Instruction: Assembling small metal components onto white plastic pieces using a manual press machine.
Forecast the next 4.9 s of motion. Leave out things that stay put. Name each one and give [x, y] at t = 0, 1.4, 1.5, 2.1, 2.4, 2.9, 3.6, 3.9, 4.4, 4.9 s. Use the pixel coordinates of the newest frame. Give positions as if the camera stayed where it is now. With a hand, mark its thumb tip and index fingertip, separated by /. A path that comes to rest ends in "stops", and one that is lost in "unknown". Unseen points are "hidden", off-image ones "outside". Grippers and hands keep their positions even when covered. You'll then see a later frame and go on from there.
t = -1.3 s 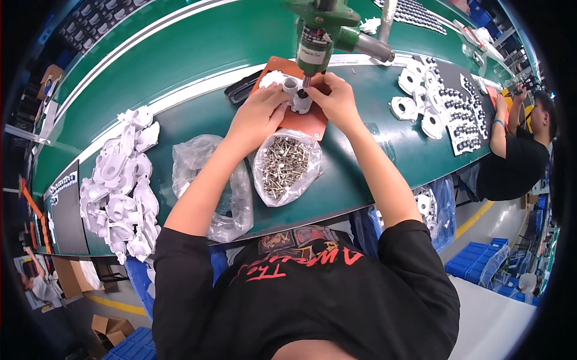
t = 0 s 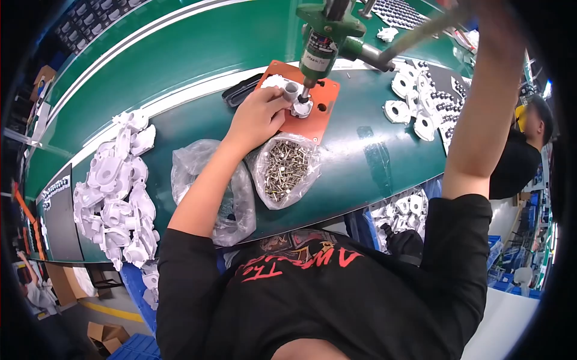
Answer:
metal press lever: [424, 32] [371, 82] [370, 83] [360, 66] [354, 57] [345, 43] stops
white plastic housing assembly: [290, 95] [277, 183] [279, 181] [284, 165] [284, 159] [275, 133] [203, 124] stops
white plastic cover with hole: [397, 112] [397, 112] [397, 112] [397, 112] [397, 112] [387, 127] [377, 127] [340, 135] [326, 138] [293, 172]
white plastic housing with tube: [132, 121] [132, 121] [132, 121] [132, 121] [132, 121] [132, 121] [137, 133] [139, 138] [147, 122] [283, 181]
left hand: [286, 110]/[289, 104] [284, 137]/[285, 118] [284, 137]/[285, 118] [282, 132]/[274, 113] [280, 123]/[272, 108] [269, 111]/[254, 99] [153, 123]/[134, 111] [132, 133]/[121, 128] [138, 134]/[129, 118] [279, 194]/[273, 171]
right hand: [427, 39]/[426, 62] [356, 87]/[345, 82] [355, 85]/[344, 81] [341, 64]/[331, 64] [342, 54]/[329, 58] [356, 131]/[365, 119] [363, 143]/[372, 126] [346, 157]/[347, 129] [327, 159]/[333, 133] [296, 212]/[291, 166]

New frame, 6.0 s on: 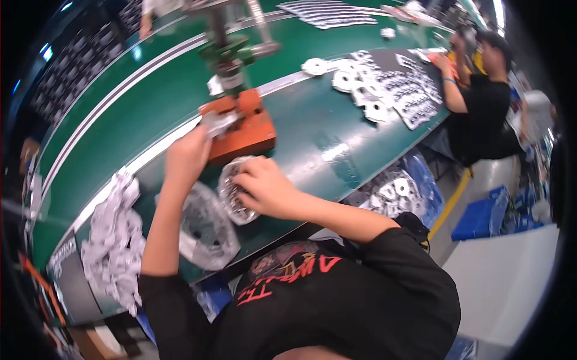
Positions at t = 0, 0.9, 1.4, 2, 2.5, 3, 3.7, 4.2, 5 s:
metal press lever: [260, 22] [260, 22] [260, 22] [260, 22] [260, 22] [260, 22] [260, 22] [260, 22] [305, 67]
small black gear: hidden hidden hidden [220, 95] [239, 113] stops
small metal pin: hidden hidden [235, 170] [264, 182] [272, 134] [242, 106] [242, 113] [245, 113] hidden
left hand: [207, 140]/[204, 133] [205, 193]/[201, 185] [194, 221]/[196, 216] [217, 96]/[214, 98] [233, 110]/[231, 104] [235, 109]/[230, 102] [252, 150]/[233, 119] [255, 149]/[238, 127] [253, 150]/[237, 126]
right hand: [240, 196]/[235, 179] [247, 182]/[244, 178] [242, 171]/[237, 166] [269, 182]/[270, 179] [277, 130]/[276, 128] [246, 105]/[245, 104] [247, 114]/[246, 110] [276, 86]/[272, 79] [307, 141]/[326, 129]

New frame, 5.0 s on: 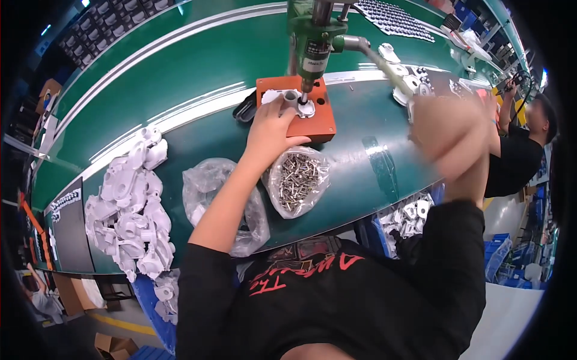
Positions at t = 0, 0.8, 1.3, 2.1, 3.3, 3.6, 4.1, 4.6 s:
metal press lever: [395, 77] [361, 30] [357, 25] stops
white plastic housing with tube: [289, 102] [313, 102] [245, 61] [379, 63] stops
white plastic cover with hole: hidden hidden [424, 133] [412, 148] [355, 174] [348, 183] [291, 211] [292, 198]
white plastic housing with tube: hidden hidden hidden [146, 143] [145, 146] [154, 138] [249, 164] [271, 193]
white plastic housing with tube: hidden hidden hidden hidden hidden [152, 151] [181, 166] [181, 166]
small black gear: [302, 101] [306, 98] [295, 90] [271, 75] [271, 75] [271, 75] hidden hidden
left hand: [303, 139]/[292, 110] [292, 101]/[288, 77] [256, 66]/[234, 62] [147, 154]/[146, 142] [137, 150]/[138, 146] [154, 133]/[148, 129] [218, 141]/[245, 129] [258, 155]/[284, 156]
right hand: [390, 156]/[406, 148] [381, 20]/[369, 21] [407, 137]/[422, 130] [412, 146]/[419, 142] [359, 155]/[358, 142] [355, 156]/[350, 138] [299, 168]/[279, 119] [293, 178]/[285, 132]

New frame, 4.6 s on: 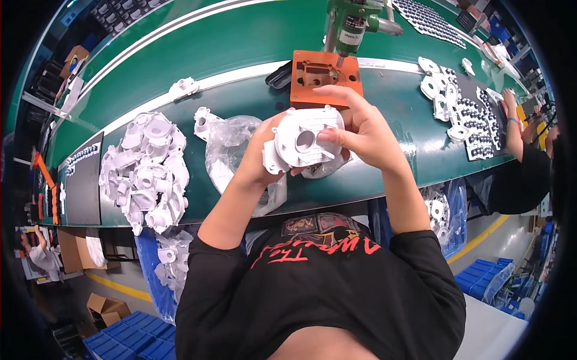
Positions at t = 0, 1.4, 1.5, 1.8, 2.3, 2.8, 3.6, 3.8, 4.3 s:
white plastic housing with tube: [296, 144] [327, 69] [324, 69] [325, 76] stops
small metal pin: hidden hidden hidden hidden hidden [330, 124] [316, 132] [319, 128] [366, 129]
left hand: [288, 110]/[311, 117] [315, 80]/[312, 78] [314, 79]/[311, 77] [318, 87]/[314, 83] [236, 94]/[233, 90] [258, 163]/[253, 162] [254, 172]/[264, 164] [263, 126]/[263, 121] [322, 56]/[320, 55]
right hand: [319, 134]/[316, 93] [301, 146]/[306, 127] [302, 147]/[306, 133] [306, 150]/[308, 138] [316, 138]/[317, 132] [333, 127]/[331, 124] [328, 130]/[328, 118] [330, 128]/[331, 120] [378, 124]/[380, 118]

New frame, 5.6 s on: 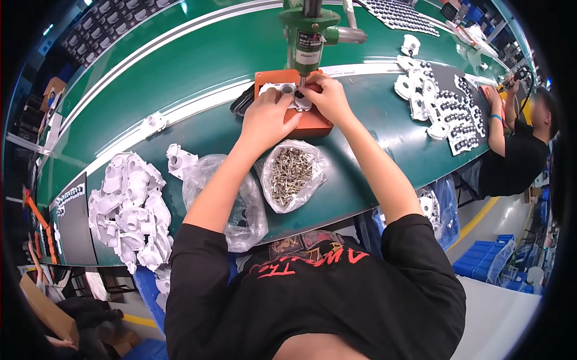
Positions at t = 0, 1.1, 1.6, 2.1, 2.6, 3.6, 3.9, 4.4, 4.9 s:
metal press lever: [350, 14] [350, 14] [371, 1] [398, 70] [358, 3] [352, 16] [352, 16] [352, 16] hidden
white plastic housing with tube: [286, 95] [284, 95] [284, 96] [286, 96] [297, 97] [213, 60] stops
white plastic cover with hole: hidden hidden hidden hidden hidden [396, 129] [405, 132] [406, 128] [360, 132]
white plastic housing with tube: hidden hidden hidden hidden hidden hidden [163, 156] [164, 156] [181, 125]
small black gear: [299, 94] [302, 94] [302, 94] [302, 94] [307, 91] hidden hidden hidden [248, 74]
left hand: [297, 115]/[288, 97] [298, 114]/[292, 105] [296, 112]/[293, 105] [297, 113]/[292, 104] [299, 94]/[289, 79] [219, 67]/[201, 56] [176, 109]/[164, 100] [165, 157]/[157, 151] [178, 141]/[173, 125]
right hand: [302, 89]/[305, 84] outside outside [427, 64]/[375, 77] [402, 20]/[386, 15] [382, 153]/[386, 139] [401, 147]/[402, 136] [414, 138]/[415, 128] [391, 128]/[361, 120]

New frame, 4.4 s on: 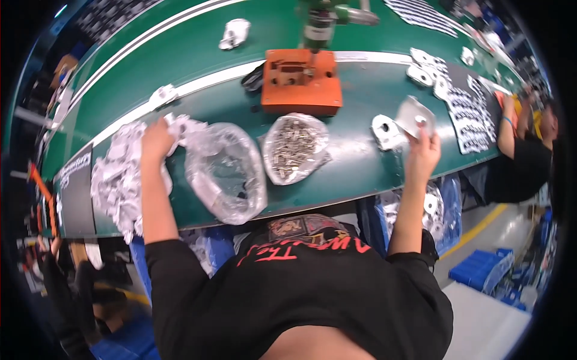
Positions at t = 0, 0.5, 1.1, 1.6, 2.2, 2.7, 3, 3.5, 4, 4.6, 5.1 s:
white plastic cover with hole: [416, 118] [367, 113] [306, 133] [308, 133] [304, 139] hidden hidden hidden hidden hidden hidden
white plastic housing with tube: [171, 128] [189, 92] [289, 132] [291, 132] [288, 137] [304, 132] [285, 129] [297, 71] [300, 74] [295, 75] [295, 75]
left hand: [171, 129]/[165, 123] [185, 109]/[181, 94] [289, 154]/[287, 128] [291, 154]/[288, 130] [292, 158]/[289, 133] [296, 170]/[290, 142] [276, 155]/[274, 135] [287, 78]/[284, 71] [292, 90]/[300, 81] [232, 191]/[230, 187] [249, 202]/[239, 200]
right hand: [423, 128]/[424, 119] [399, 111]/[369, 101] [317, 148]/[303, 139] [322, 147]/[309, 139] [316, 152]/[305, 143] [344, 123]/[307, 112] [313, 136]/[282, 135] [335, 155]/[320, 151] [334, 150]/[330, 141] [299, 150]/[299, 146] [298, 148]/[298, 141]

